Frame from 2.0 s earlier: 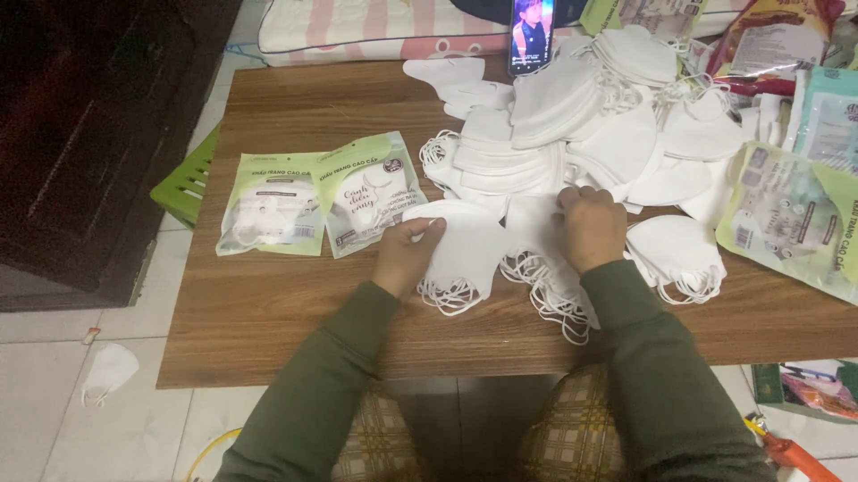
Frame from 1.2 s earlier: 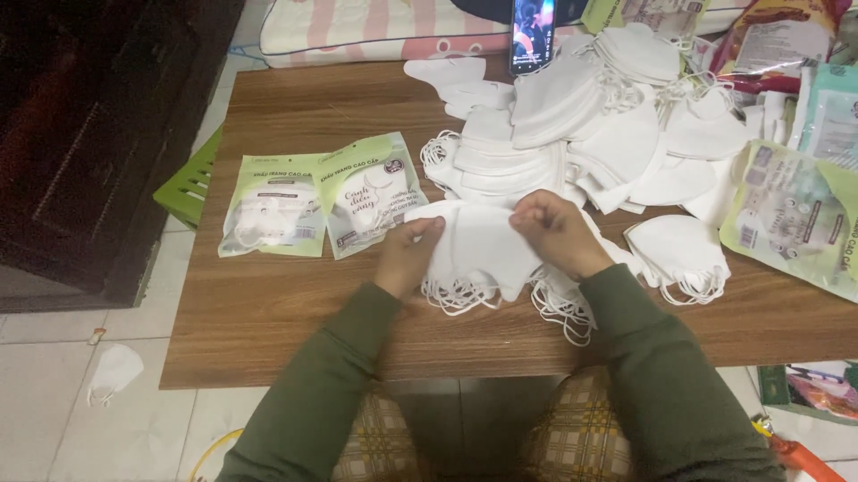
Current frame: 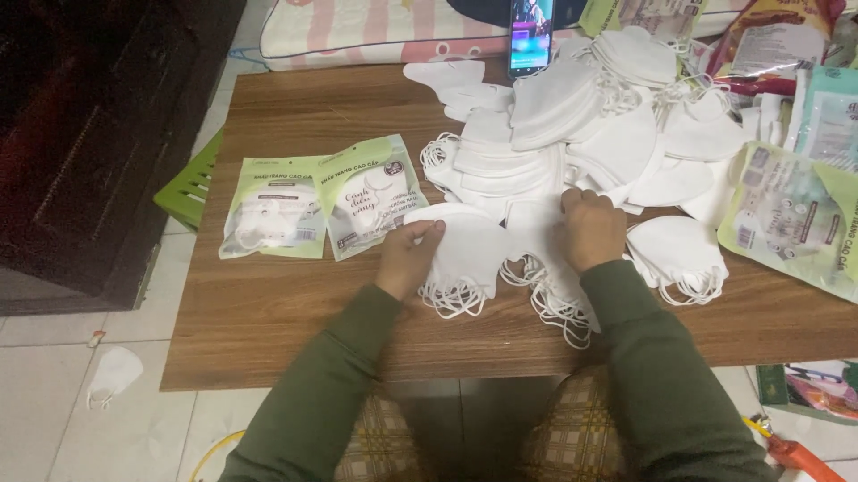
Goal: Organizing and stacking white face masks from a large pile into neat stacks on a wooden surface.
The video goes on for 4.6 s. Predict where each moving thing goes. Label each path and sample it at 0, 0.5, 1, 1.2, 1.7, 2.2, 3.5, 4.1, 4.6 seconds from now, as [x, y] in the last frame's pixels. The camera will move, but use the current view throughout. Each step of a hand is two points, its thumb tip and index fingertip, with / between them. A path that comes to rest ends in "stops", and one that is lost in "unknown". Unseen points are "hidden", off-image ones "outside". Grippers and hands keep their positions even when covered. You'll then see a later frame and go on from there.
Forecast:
white face mask: [536, 226] [536, 228] [513, 233] [486, 252] [474, 255] hidden hidden hidden hidden
white face mask: hidden hidden hidden hidden hidden [537, 230] [547, 220] [550, 188] [493, 270]
right hand: [568, 223]/[571, 210] [568, 220]/[564, 215] [543, 203]/[536, 194] [510, 223]/[502, 219] [498, 236]/[488, 231] [558, 235]/[570, 206] [567, 226]/[576, 199] [582, 185]/[586, 166] [514, 235]/[502, 239]

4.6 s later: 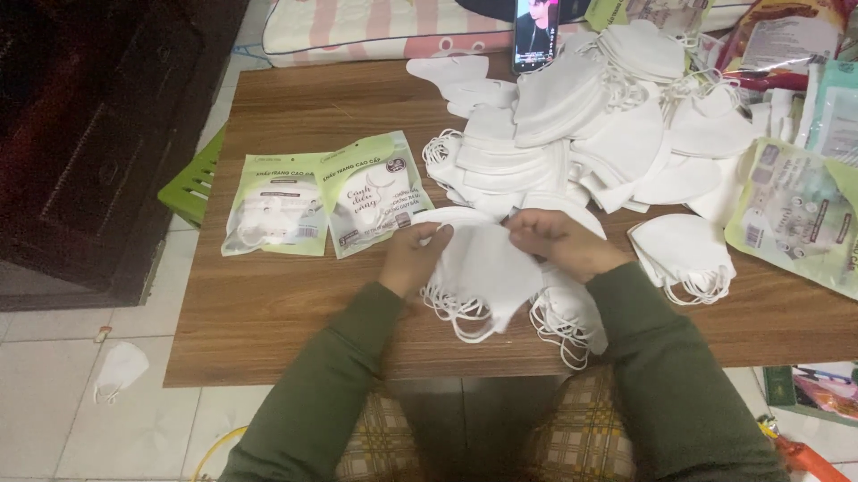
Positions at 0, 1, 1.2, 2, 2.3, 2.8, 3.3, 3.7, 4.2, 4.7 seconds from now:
stack of white face masks: [456, 257] [476, 266] [476, 266] [476, 266] [475, 267] [476, 268] [476, 267] [476, 268] [473, 266] [461, 262]
white face mask: hidden hidden [548, 223] [549, 203] [546, 212] [543, 219] [543, 220] [543, 201] [556, 185] [499, 259]
left hand: [451, 229]/[450, 231] [459, 236]/[451, 236] [458, 237]/[453, 236] [460, 238]/[458, 236] [461, 238]/[459, 238] [464, 240]/[457, 238] [464, 241]/[456, 238] [461, 238]/[455, 238] [457, 236]/[454, 236] [452, 225]/[444, 227]
right hand: [517, 234]/[506, 238] [523, 221]/[516, 213] [570, 219]/[578, 196] [580, 188]/[589, 174] [576, 204]/[579, 195] [575, 211]/[578, 205] [577, 222]/[572, 210] [590, 196]/[583, 185] [608, 171]/[602, 163] [520, 226]/[508, 222]

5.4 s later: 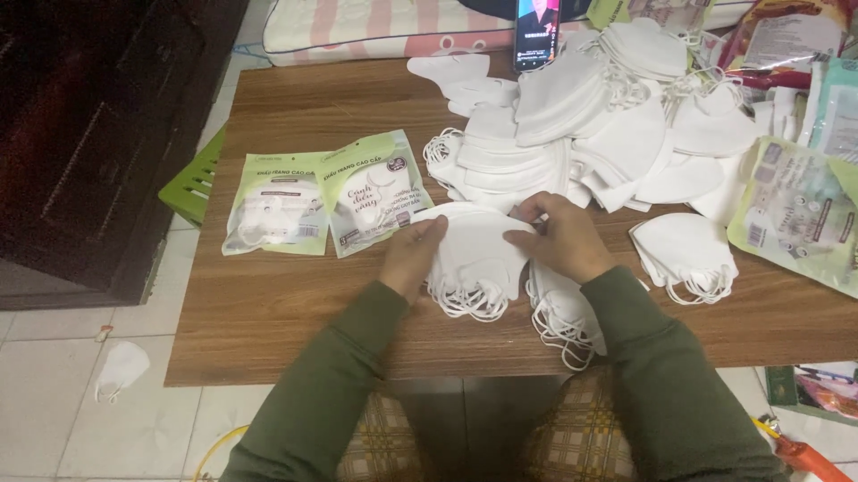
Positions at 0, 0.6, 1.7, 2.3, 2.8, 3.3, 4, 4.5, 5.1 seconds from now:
stack of white face masks: [473, 256] [471, 254] [499, 273] [485, 263] [479, 249] [426, 201] [431, 206] [450, 228] [450, 239]
small stack of white face masks: hidden hidden hidden hidden hidden [479, 267] [525, 238] [535, 238] [535, 238]
white face mask: hidden hidden hidden hidden hidden hidden hidden [540, 221] [518, 238]
left hand: [444, 220]/[445, 224] [442, 219]/[442, 219] [465, 230]/[462, 228] [459, 207]/[455, 210] [464, 225]/[456, 179] [409, 206]/[417, 186] [413, 207]/[422, 187] [441, 216]/[446, 205] [458, 214]/[455, 210]
right hand: [515, 240]/[521, 218] [500, 244]/[499, 215] [549, 193]/[558, 180] [502, 240]/[504, 234] [485, 242]/[498, 208] [504, 238]/[517, 226] [550, 240]/[563, 206] [570, 211]/[570, 198] [540, 207]/[542, 197]

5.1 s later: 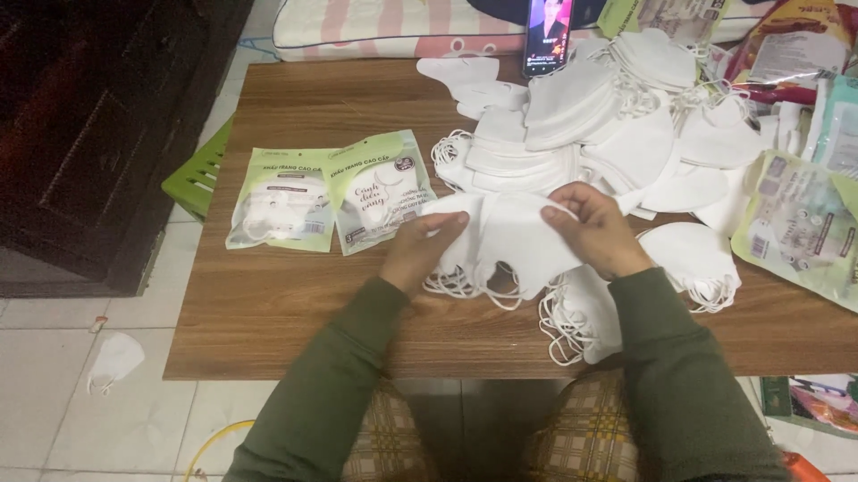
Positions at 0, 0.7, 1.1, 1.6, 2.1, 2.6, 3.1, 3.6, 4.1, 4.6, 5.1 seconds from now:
stack of white face masks: [457, 240] [462, 242] [456, 243] [467, 252] [473, 248] [471, 247] [461, 240] [466, 248] [465, 241] [462, 240] [466, 248]
white face mask: [523, 241] [508, 245] [520, 243] [497, 251] hidden hidden hidden hidden hidden hidden hidden
white face mask: hidden hidden hidden hidden hidden [554, 225] [547, 200] [490, 244] hidden hidden hidden
white face mask: hidden hidden hidden hidden hidden hidden hidden hidden [540, 223] [544, 212] [496, 243]
left hand: [466, 216]/[462, 212] [454, 215]/[454, 219] [454, 214]/[450, 217] [468, 230]/[464, 232] [460, 226]/[451, 227] [457, 223]/[454, 226] [443, 215]/[435, 216] [458, 215]/[446, 221] [451, 221]/[450, 223] [447, 218]/[447, 220] [455, 218]/[451, 223]
right hand: [547, 211]/[549, 201] [539, 236]/[544, 211] [554, 222]/[552, 211] [532, 224]/[530, 217] [581, 231]/[589, 208] [597, 221]/[596, 207] [599, 185]/[600, 179] [524, 221]/[522, 216] [569, 236]/[579, 213] [580, 199]/[588, 194] [527, 227]/[528, 221]

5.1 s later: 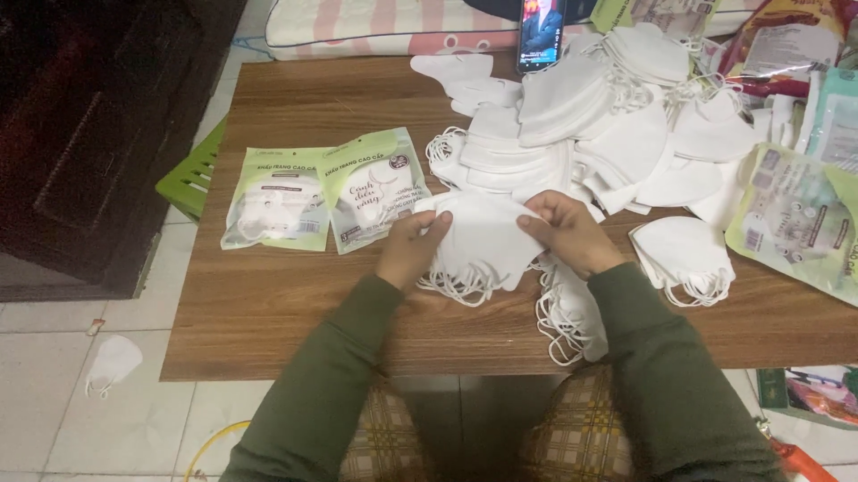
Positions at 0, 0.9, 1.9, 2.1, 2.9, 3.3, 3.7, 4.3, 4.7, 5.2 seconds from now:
white face mask: hidden [542, 216] [488, 240] [480, 241] hidden hidden hidden hidden hidden hidden
white face mask: hidden hidden hidden hidden [538, 224] [555, 181] [496, 239] [479, 237] hidden hidden
bundle of white face masks: [572, 309] [572, 309] [572, 309] [572, 309] [572, 309] [572, 309] [572, 309] [572, 309] [579, 303] [558, 260]
right hand: [524, 222]/[525, 217] [558, 225]/[582, 188] [516, 217]/[519, 212] [511, 220]/[511, 214] [571, 226]/[574, 204] [594, 176]/[602, 171] [521, 220]/[522, 214] [529, 225]/[537, 220] [570, 283]/[576, 244] [573, 237]/[577, 209]

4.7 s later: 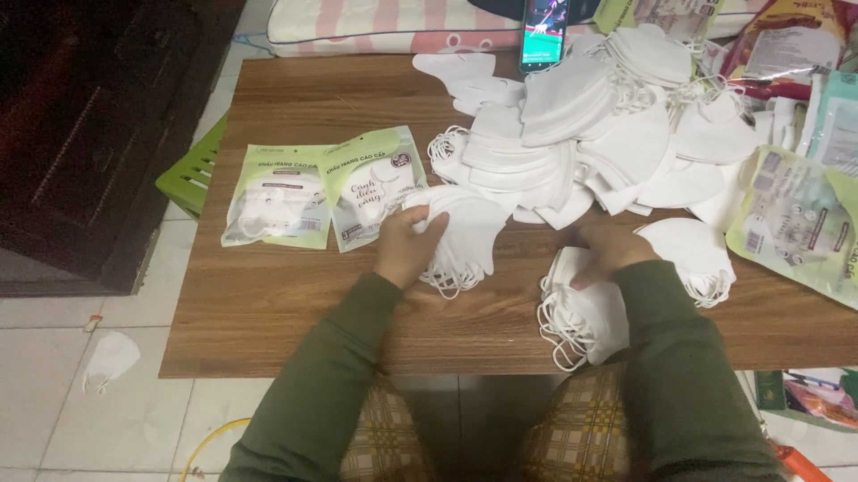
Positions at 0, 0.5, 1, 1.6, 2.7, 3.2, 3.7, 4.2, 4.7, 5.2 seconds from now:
stack of white face masks: [465, 234] [469, 240] [471, 244] [476, 248] [466, 256] [472, 261] [480, 257] [480, 255] [478, 256] [474, 266]
bundle of white face masks: [582, 303] [562, 259] [569, 271] stops
white face mask: hidden hidden hidden [569, 245] [524, 262] [511, 264] [495, 256] hidden hidden hidden
white face mask: hidden hidden hidden hidden hidden hidden hidden [569, 248] [563, 213] [509, 271]
left hand: [447, 216]/[446, 214] [456, 222]/[456, 220] [461, 225]/[457, 223] [459, 225]/[453, 221] [468, 227]/[449, 224] [474, 229]/[460, 230] [470, 234]/[452, 227] [467, 231]/[454, 227] [462, 227]/[444, 222] [481, 232]/[461, 233]
right hand: [571, 282]/[577, 244] [575, 237]/[579, 208] [579, 243]/[585, 225] [593, 235]/[585, 227] [527, 235]/[523, 224] [509, 238]/[504, 232] [525, 218]/[522, 211] [573, 251]/[580, 230] [577, 196]/[586, 183] [502, 252]/[503, 244]

